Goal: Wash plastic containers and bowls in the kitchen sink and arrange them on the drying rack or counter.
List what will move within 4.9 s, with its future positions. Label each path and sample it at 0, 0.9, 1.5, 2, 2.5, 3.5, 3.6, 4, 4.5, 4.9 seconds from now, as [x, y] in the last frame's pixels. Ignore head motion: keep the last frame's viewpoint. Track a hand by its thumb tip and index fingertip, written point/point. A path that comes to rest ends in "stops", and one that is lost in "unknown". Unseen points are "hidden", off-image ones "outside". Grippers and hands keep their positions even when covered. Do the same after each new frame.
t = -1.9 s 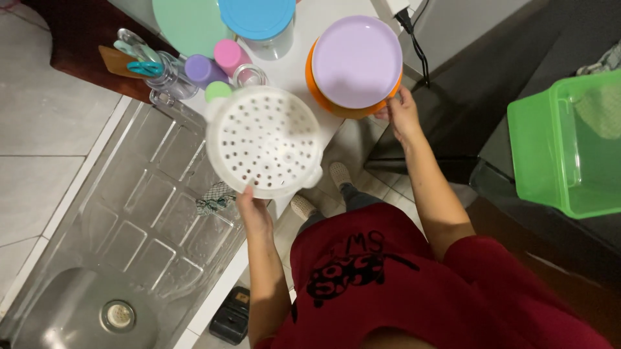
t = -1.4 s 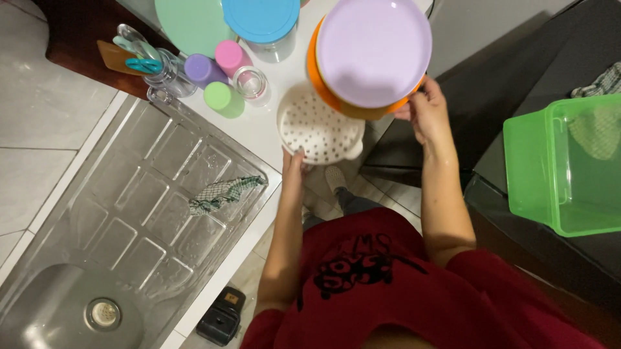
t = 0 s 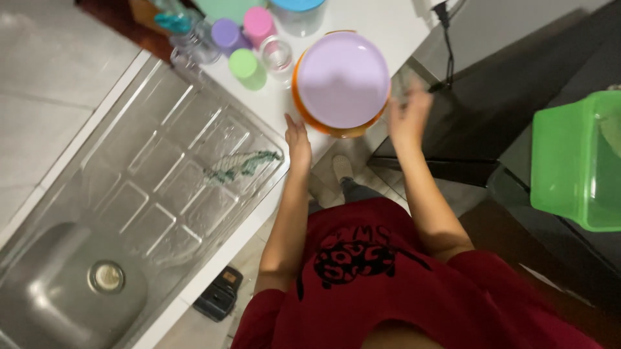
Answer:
green checkered dishcloth: [243, 166] [322, 169] [417, 19] outside outside [431, 33] [435, 28] outside [413, 76] [339, 147]
left hand: [299, 123]/[287, 115] [254, 163]/[261, 149] [353, 100]/[359, 84] [339, 83]/[347, 71] [338, 80]/[348, 69] [333, 76]/[339, 67] [332, 78]/[338, 69] [323, 92]/[311, 75] [326, 88]/[317, 84] [314, 97]/[300, 78]
right hand: [397, 103]/[411, 79] [330, 173]/[323, 159] [401, 48]/[397, 24] [446, 6]/outside outside [439, 49]/[451, 32] [429, 48]/[440, 25] outside [415, 81]/[416, 68] [354, 146]/[349, 137]

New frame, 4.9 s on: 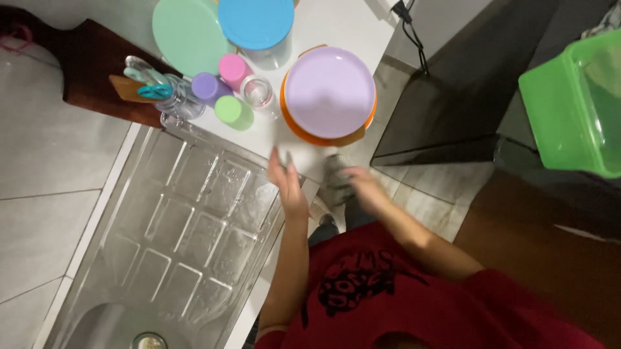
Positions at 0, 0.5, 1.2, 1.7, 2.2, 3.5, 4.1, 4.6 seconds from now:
stack of purple and orange dishes: [329, 95] [329, 95] [348, 65] [353, 29] [340, 29] stops
green checkered dishcloth: [336, 180] [260, 223] stops
green rectangular plastic container: [574, 107] [574, 107] [574, 107] [574, 107] [574, 107] [322, 173] [299, 173] [289, 162]
left hand: [289, 164]/[272, 147] [283, 167]/[278, 158] [317, 113]/[314, 104] [319, 66]/[320, 62] [351, 98]/[351, 94] [283, 217]/[274, 208] [297, 205]/[272, 198] [290, 196]/[267, 190]
right hand: [347, 180]/[340, 171] [377, 79]/[367, 79] [406, 15]/[405, 6] outside/[399, 6] [413, 68]/[411, 69] [354, 173]/[351, 170] [356, 149]/[346, 133] [339, 134]/[337, 116]

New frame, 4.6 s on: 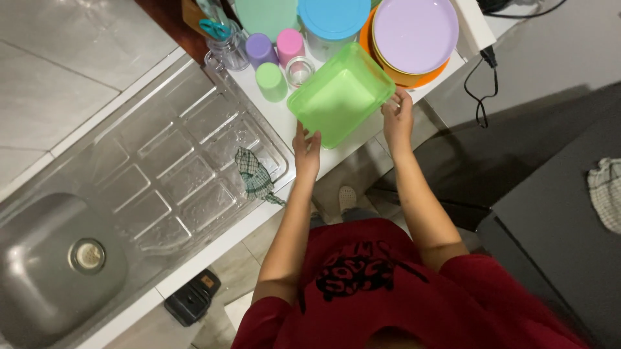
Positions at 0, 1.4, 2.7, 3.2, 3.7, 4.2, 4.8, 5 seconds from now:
green checkered dishcloth: [255, 175] [229, 158] [217, 162] [273, 145] [313, 113] [316, 124] [275, 132] [246, 147]
green rectangular plastic container: [342, 95] [287, 104] stops
left hand: [318, 132]/[298, 119] [206, 215]/[200, 201] [215, 193]/[197, 181] [222, 193]/[211, 183] [227, 194]/[221, 183] [231, 190]/[228, 180] [229, 188]/[225, 180] [226, 189]/[218, 180]
right hand: [385, 104]/[393, 88] [223, 190]/[207, 178] [206, 172]/[194, 161] [251, 156]/[244, 142] [310, 115]/[309, 112] [314, 112]/[315, 112] [266, 125]/[268, 120] [234, 150]/[231, 137]

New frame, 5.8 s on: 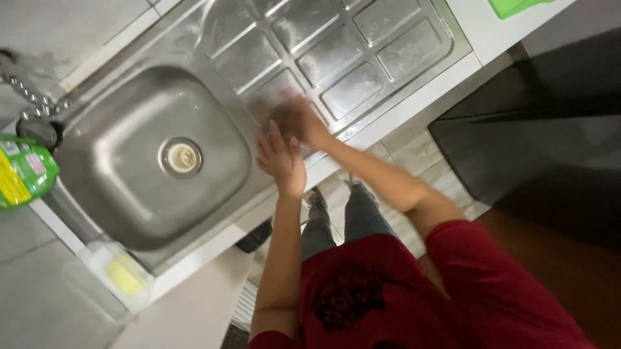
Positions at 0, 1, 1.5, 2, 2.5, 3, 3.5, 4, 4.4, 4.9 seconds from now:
green checkered dishcloth: [281, 116] [299, 4] outside [173, 56] [221, 100] [164, 168] [113, 227] [121, 193] [116, 174] [103, 183]
chrome faucet: [34, 97] [34, 97] [34, 97] [34, 97] [34, 97] [34, 97] [34, 97] [7, 160] [10, 152] [10, 152]
left hand: [295, 141]/[273, 124] [303, 129]/[268, 112] [307, 127]/[270, 110] [254, 168]/[236, 154] [219, 203]/[205, 184] [187, 204]/[171, 186] [114, 232]/[111, 224] [119, 199]/[122, 189] [109, 178]/[117, 160] [103, 180]/[113, 163]
right hand: [294, 107]/[292, 93] outside outside [174, 70]/[167, 60] [223, 110]/[222, 104] [200, 205]/[205, 195] [48, 179]/[51, 162] [42, 171]/[63, 144] [109, 179]/[101, 168] [100, 188]/[94, 177]

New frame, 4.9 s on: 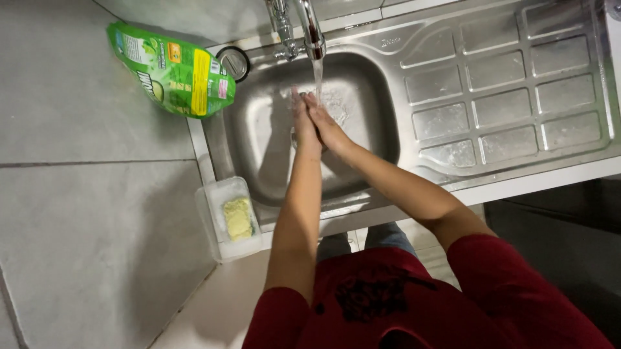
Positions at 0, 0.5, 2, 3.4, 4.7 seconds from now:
green checkered dishcloth: [305, 101] [325, 109] [325, 112] [523, 110] [503, 60]
chrome faucet: [297, 29] [297, 31] [292, 14] stops
left hand: [302, 99]/[311, 90] [309, 98]/[321, 93] [325, 122]/[316, 114] [543, 83]/[537, 82] [374, 153]/[370, 141]
right hand: [316, 103]/[308, 92] [308, 48]/[305, 44] [336, 112]/[327, 97] [528, 122]/[515, 122] [487, 66]/[495, 52]

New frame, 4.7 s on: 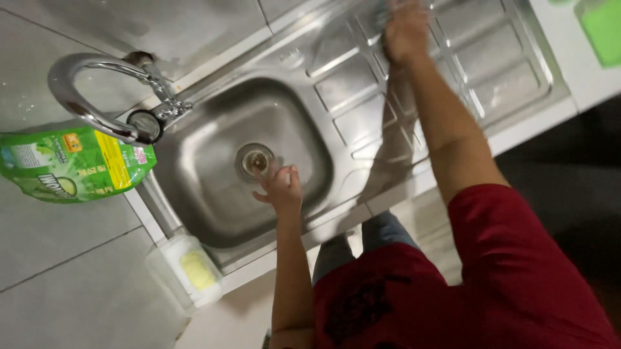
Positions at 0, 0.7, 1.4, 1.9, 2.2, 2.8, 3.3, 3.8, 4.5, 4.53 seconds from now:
green checkered dishcloth: [396, 14] [422, 106] [471, 139] [532, 136] [493, 153] [561, 133] [581, 125] outside [616, 141] [603, 145]
left hand: [297, 170]/[288, 161] [355, 162]/[340, 139] [413, 185]/[403, 157] [451, 190]/[451, 165] [462, 181]/[454, 157] [507, 191]/[506, 163] [598, 198]/[614, 169] [597, 191]/[611, 156] [595, 197]/[606, 160] [596, 197]/[607, 160]
right hand: [381, 28]/[384, 9] [411, 124]/[420, 112] [464, 157]/[470, 140] [520, 140]/[550, 137] [485, 156]/[506, 154] [541, 146]/[573, 133] [568, 135]/[574, 126] outside/[619, 115] [602, 150]/[594, 136] [587, 154]/[582, 142]

